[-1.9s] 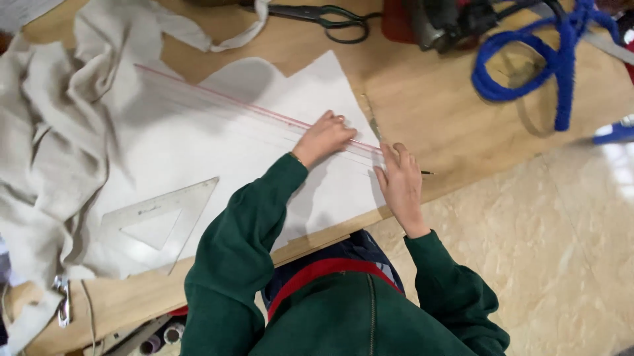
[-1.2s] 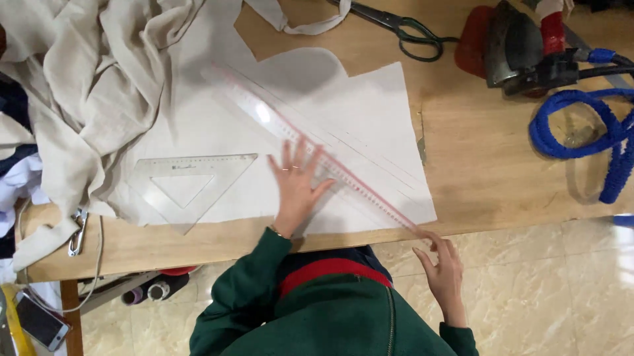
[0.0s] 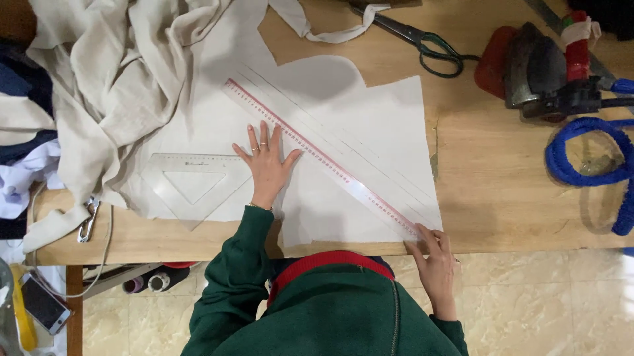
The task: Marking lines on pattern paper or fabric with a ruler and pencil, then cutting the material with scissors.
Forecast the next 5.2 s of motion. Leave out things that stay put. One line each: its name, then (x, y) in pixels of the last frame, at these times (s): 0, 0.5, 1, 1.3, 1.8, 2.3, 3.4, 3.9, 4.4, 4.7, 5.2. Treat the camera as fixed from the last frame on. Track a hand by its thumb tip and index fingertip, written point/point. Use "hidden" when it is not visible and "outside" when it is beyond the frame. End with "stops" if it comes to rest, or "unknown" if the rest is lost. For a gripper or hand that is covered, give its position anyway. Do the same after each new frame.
thin black pencil: (455, 260) (455, 256) hidden hidden hidden (438, 265) (431, 262) (433, 262) (436, 262) (396, 230) (314, 164)
left hand: (301, 151)/(278, 125) (300, 139)/(289, 121) (297, 131)/(273, 112) (291, 128)/(267, 110) (292, 133)/(268, 111) (289, 127)/(264, 107) (282, 126)/(257, 105) (281, 124)/(258, 104) (281, 124)/(257, 103) (282, 130)/(257, 106) (272, 128)/(259, 109)
right hand: (409, 245)/(418, 226) (409, 243)/(418, 225) (410, 244)/(421, 226) (409, 244)/(420, 225) (430, 252)/(441, 240) (426, 254)/(437, 241) (418, 251)/(429, 236) (420, 250)/(432, 235) (423, 252)/(439, 235) (431, 246)/(430, 227) (321, 142)/(307, 139)

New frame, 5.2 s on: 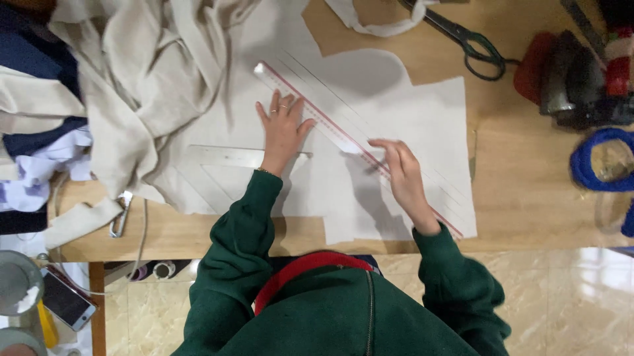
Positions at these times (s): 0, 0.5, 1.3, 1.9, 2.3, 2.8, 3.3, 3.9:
long clear ruler with red edge: (355, 150) (336, 132) (325, 126) (345, 139) (354, 147) stops
thin black pencil: (379, 165) (278, 56) (272, 59) (341, 106) (351, 124) (420, 172) (415, 174) (461, 203)
left hand: (315, 121)/(302, 100) (300, 98)/(283, 84) (307, 106)/(280, 81) (310, 111)/(295, 90) (366, 192)/(361, 162) (397, 215)/(387, 189) (412, 236)/(410, 204) (432, 255)/(435, 225)
right hand: (390, 144)/(371, 139) (286, 48)/(278, 50) (278, 53)/(272, 52) (352, 99)/(343, 104) (360, 119)/(352, 122) (429, 171)/(420, 169) (426, 173)/(412, 174) (466, 197)/(459, 205)

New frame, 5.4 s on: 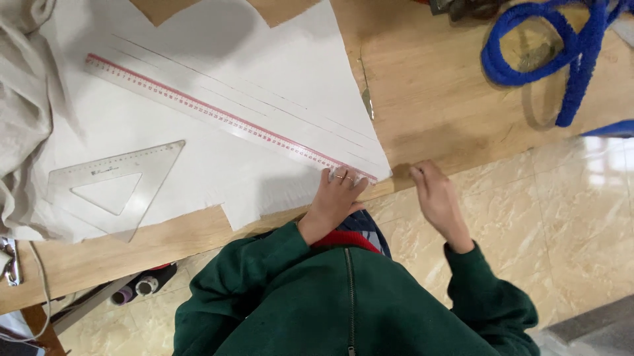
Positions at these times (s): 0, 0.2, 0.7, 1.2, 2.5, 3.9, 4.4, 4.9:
long clear ruler with red edge: (233, 123) (235, 124) (235, 124) (232, 122) (181, 66) (182, 59) stops
thin black pencil: hidden hidden hidden (393, 181) hidden (333, 126) (334, 123) (187, 54)
left hand: (365, 207)/(364, 181) (345, 187)/(343, 168) (332, 173)/(324, 147) (232, 122)/(237, 111) (64, 16)/(58, 12) (76, 14)/(58, 4) (84, 19)/outside (86, 20)/(45, 0)
right hand: (412, 169)/(407, 175) (367, 184)/(367, 179) (346, 187)/(351, 166) (352, 186)/(348, 162) (298, 139)/(301, 113) (298, 125)/(295, 100) (298, 124)/(296, 100) outside

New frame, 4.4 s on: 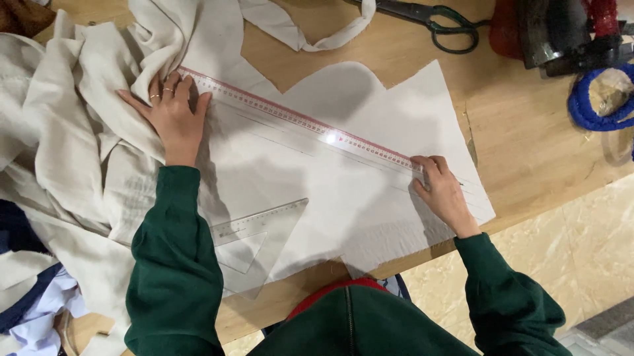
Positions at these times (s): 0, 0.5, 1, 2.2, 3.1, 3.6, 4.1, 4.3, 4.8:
long clear ruler with red edge: (309, 127) (301, 124) (280, 125) (312, 130) (290, 132) (293, 134) (302, 138) stops
thin black pencil: (459, 183) (333, 132) (173, 66) (407, 151) hidden hidden hidden hidden hidden
left hand: (206, 92)/(189, 78) (210, 94)/(175, 79) (210, 98)/(170, 75) (211, 93)/(174, 72) (169, 87)/(161, 76) (172, 91)/(165, 81) (173, 90)/(167, 85) (180, 91)/(166, 92) (188, 93)/(164, 89)
right hand: (415, 181)/(413, 160) (317, 93)/(306, 81) (174, 58)/(174, 64) (366, 162)/(359, 137) (376, 184)/(375, 157) (376, 184)/(374, 158) (379, 179)/(373, 153) (377, 179)/(368, 154) (291, 105)/(279, 113)

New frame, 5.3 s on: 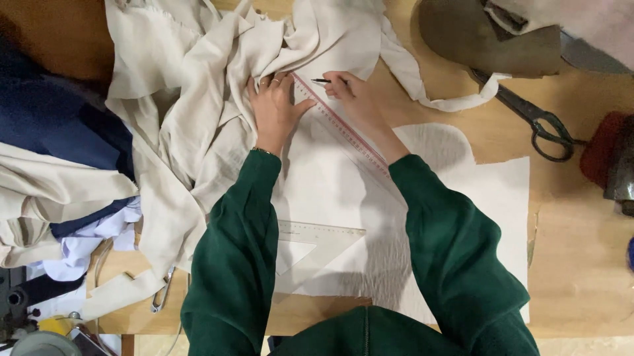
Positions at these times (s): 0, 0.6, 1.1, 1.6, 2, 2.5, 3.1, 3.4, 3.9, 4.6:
long clear ruler with red edge: (384, 171) (386, 174) (387, 175) (386, 174) (388, 176) (389, 177) (393, 178) (387, 183) (380, 189) (383, 186)
thin black pencil: (324, 81) (324, 92) hidden hidden hidden (477, 244) (482, 237) (479, 245) (470, 248) (477, 254)
left hand: (316, 106)/(292, 79) (318, 106)/(292, 80) (318, 108)/(291, 81) (319, 105)/(291, 83) (317, 101)/(288, 85) (282, 98)/(285, 83) (285, 96)/(283, 87) (283, 90)/(281, 80) (283, 94)/(281, 89) (289, 99)/(278, 89)
right hand: (334, 75)/(325, 77) (331, 84)/(325, 87) (314, 81)/(326, 97) (344, 102)/(345, 115) (426, 223)/(426, 199) (438, 236)/(438, 210) (440, 234)/(439, 201) (433, 246)/(431, 215) (431, 249)/(425, 219) (431, 244)/(424, 212)

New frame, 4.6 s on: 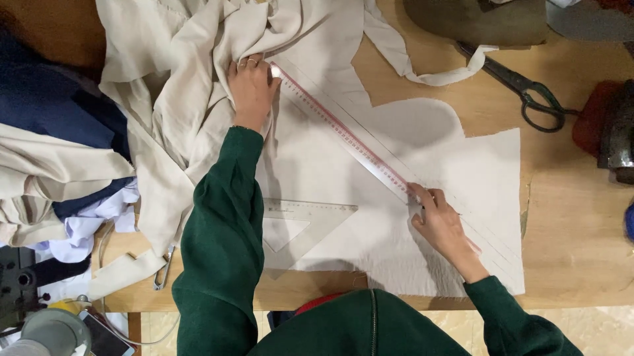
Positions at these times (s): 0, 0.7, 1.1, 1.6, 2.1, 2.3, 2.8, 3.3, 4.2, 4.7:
thin black pencil: (465, 223) (472, 229) hidden hidden hidden hidden hidden (319, 76) (317, 96) (280, 63)
left hand: (277, 80)/(265, 70) (280, 81)/(268, 73) (280, 82)/(266, 68) (257, 76)/(264, 52) (260, 72)/(265, 77) (266, 75)/(265, 75) (278, 81)/(268, 71) (284, 82)/(266, 70) (293, 90)/(266, 71) (292, 91)/(272, 75)
right hand: (421, 217)/(412, 185) (428, 222)/(433, 196) (428, 226)/(434, 197) (421, 222)/(422, 194) (423, 222)/(422, 194) (423, 221)/(422, 194) (423, 201)/(424, 183) (328, 62)/(320, 67) (315, 87)/(315, 99) (278, 51)/(283, 64)

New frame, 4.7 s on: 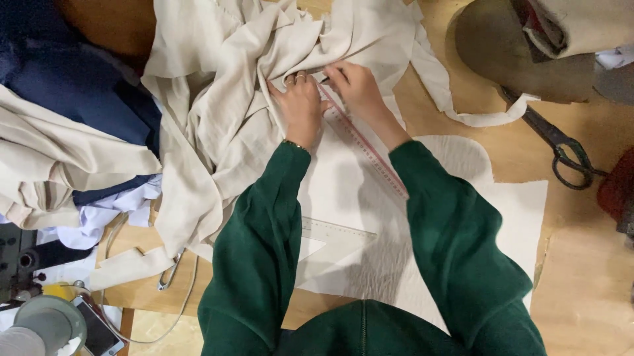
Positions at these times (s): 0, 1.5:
long clear ruler with red edge: (390, 180) (384, 196)
left hand: (327, 105)/(310, 88) (306, 93)/(297, 94)
right hand: (328, 68)/(328, 81) (438, 282)/(447, 260)

